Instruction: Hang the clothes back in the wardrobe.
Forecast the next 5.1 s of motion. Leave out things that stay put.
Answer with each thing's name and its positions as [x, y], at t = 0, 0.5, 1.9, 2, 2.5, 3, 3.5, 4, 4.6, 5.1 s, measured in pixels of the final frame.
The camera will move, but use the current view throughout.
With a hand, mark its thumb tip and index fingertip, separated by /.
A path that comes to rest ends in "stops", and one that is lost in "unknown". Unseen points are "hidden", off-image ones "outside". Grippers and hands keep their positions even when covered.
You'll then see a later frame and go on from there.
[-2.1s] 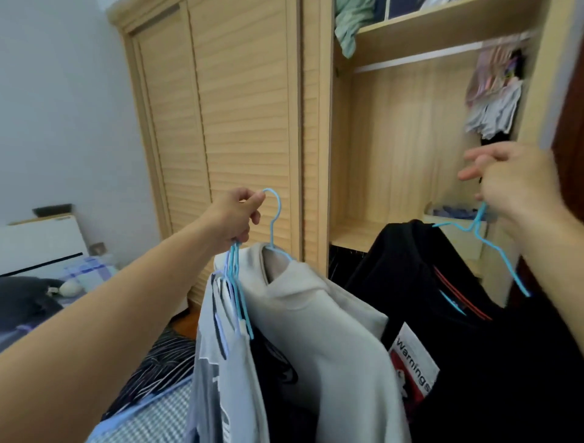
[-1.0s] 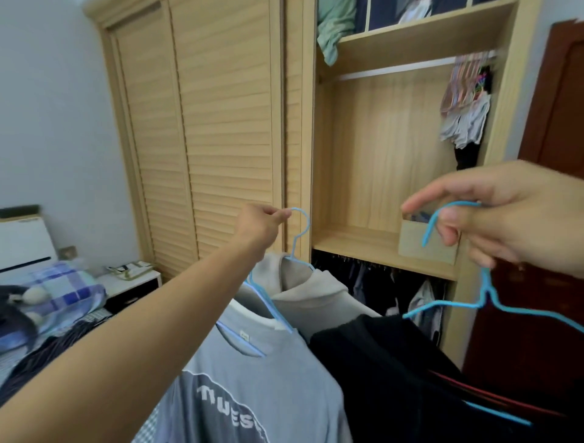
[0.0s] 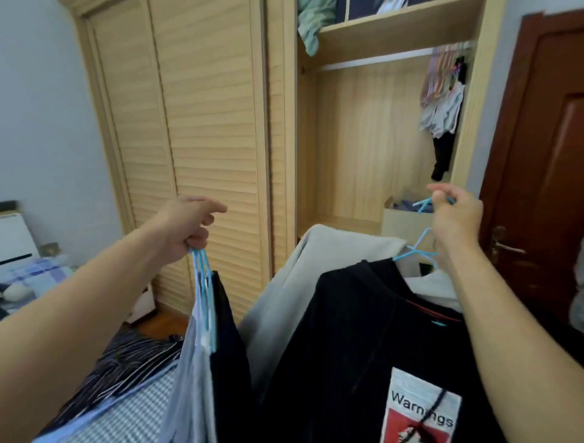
bunch of tops with grey TRUESELF shirt: [201, 375] [222, 362] [297, 402] [296, 421] [309, 430] [237, 440] [201, 434] outside [204, 376] [372, 437]
light grey hoodie: [297, 292] [392, 352] [344, 399] [363, 426] [334, 414] [269, 404] [152, 357] outside [18, 245] [286, 408]
black sweatshirt with Warnings patch: [383, 375] [495, 368] [356, 401] [357, 406] [363, 431] [369, 393] [304, 326] [112, 338] [38, 166] outside
left hand: [226, 209]/[227, 211] [278, 198]/[278, 205] [330, 208]/[349, 214] [353, 211]/[374, 219] [379, 201]/[384, 210] [315, 332]/[302, 285] [174, 327]/[105, 268] outside outside [257, 433]/[217, 440]
right hand: [437, 195]/[424, 189] [502, 146]/[502, 198] [329, 306]/[322, 307] [310, 318]/[309, 312] [329, 276]/[333, 281] [342, 244]/[350, 242] [208, 197]/[217, 195] outside [20, 220]/outside [296, 314]/[283, 300]

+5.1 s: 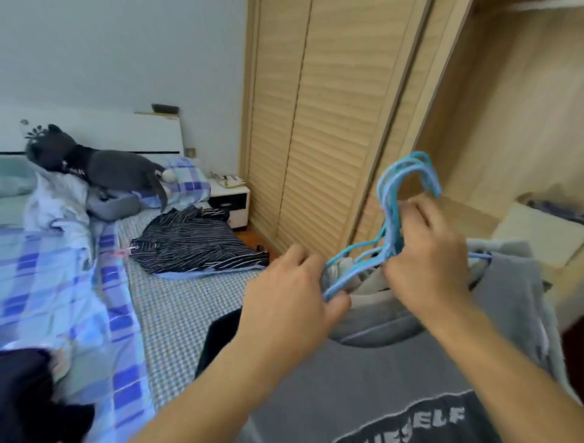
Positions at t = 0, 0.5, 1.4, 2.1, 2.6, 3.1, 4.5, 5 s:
bunch of tops with grey TRUESELF shirt: [401, 393] [334, 407] [233, 338] stops
light grey hoodie: [370, 292] [280, 276] [121, 438] hidden hidden hidden hidden hidden
black sweatshirt with Warnings patch: [219, 338] [260, 304] [140, 317] stops
bunch of navy and white T-shirts on hangers: [32, 402] [32, 402] [32, 402] outside outside outside outside outside
left hand: [347, 293]/[318, 285] [229, 321]/[220, 247] outside outside outside outside unknown
right hand: [401, 230]/[392, 218] [303, 224]/[304, 204] [139, 346]/[141, 345] outside outside outside unknown

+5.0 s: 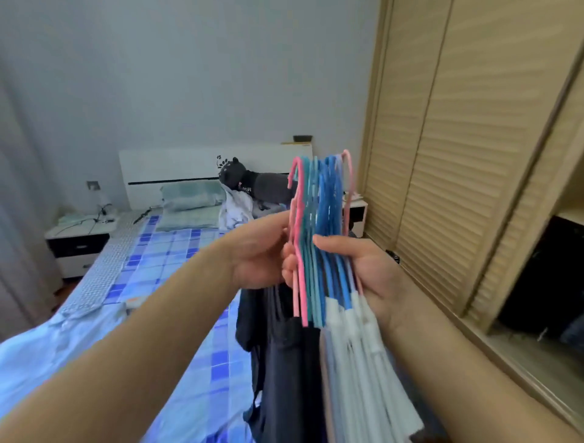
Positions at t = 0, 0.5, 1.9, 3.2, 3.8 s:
bunch of navy and white T-shirts on hangers: [319, 375] [292, 389] [241, 397] stops
white V-neck tank top on pink hanger: [388, 384] [411, 382] [206, 354] [221, 331] [221, 352]
left hand: [315, 216]/[296, 237] [368, 301]/[323, 191] [178, 364]/[175, 347] [190, 349]/[186, 339] [190, 364]/[188, 345]
right hand: [303, 248]/[281, 245] [346, 173]/[353, 168] [212, 303]/[219, 300] [221, 288]/[221, 288] [234, 341]/[230, 338]

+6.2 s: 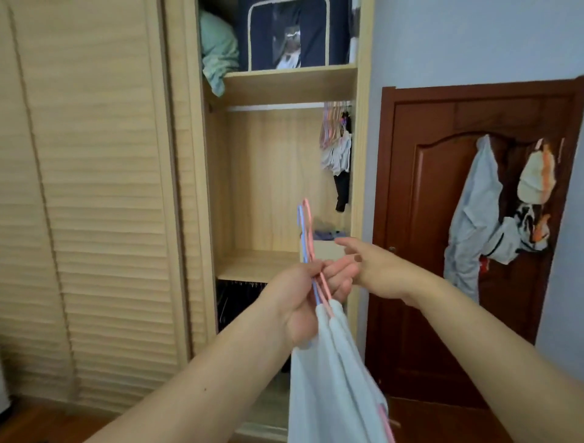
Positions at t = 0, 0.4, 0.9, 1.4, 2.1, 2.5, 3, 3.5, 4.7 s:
white V-neck tank top on pink hanger: [360, 384] [348, 275] [326, 218] [298, 205] [263, 188] [267, 187] [255, 169] [275, 173] [259, 167]
white tank top on pink hanger: [347, 384] [317, 289] [300, 235] [291, 206] [259, 192] [248, 186] [225, 180] [225, 180] [242, 185]
white tank top on blue hanger: [319, 388] [304, 283] [297, 238] [276, 217] [245, 197] [234, 194] [222, 186] [221, 187] [232, 196]
left hand: [324, 266]/[341, 269] [317, 218]/[321, 226] [288, 184]/[285, 196] [272, 166]/[274, 166] [244, 153]/[246, 156] [228, 159]/[226, 162] [224, 159]/[225, 162] stops
right hand: [326, 269]/[325, 249] [312, 231]/[305, 236] [294, 197]/[291, 208] [274, 172]/[273, 178] [253, 167]/[252, 171] [268, 161]/[272, 166] [268, 120]/[268, 118] [286, 130]/[289, 128] [232, 175]/[231, 178]

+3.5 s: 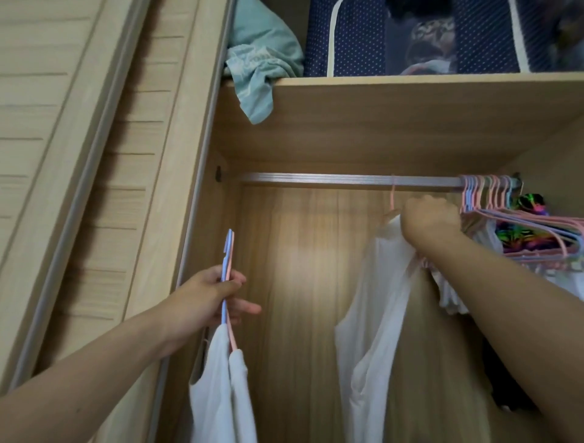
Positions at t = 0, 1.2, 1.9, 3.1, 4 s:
white V-neck tank top on pink hanger: [376, 333] [461, 367] stops
white tank top on pink hanger: [242, 397] outside [337, 345] [449, 381] [449, 381]
white tank top on blue hanger: [212, 393] [248, 436] [239, 424] outside [358, 384]
left hand: [237, 282]/[243, 283] [234, 297]/[245, 289] [234, 305]/[250, 289] [245, 294]/[248, 294] [255, 307]/[248, 273]
right hand: [421, 217]/[420, 216] [273, 366]/[270, 382] [383, 212]/[367, 198] [240, 352]/[234, 346] [413, 252]/[397, 237]

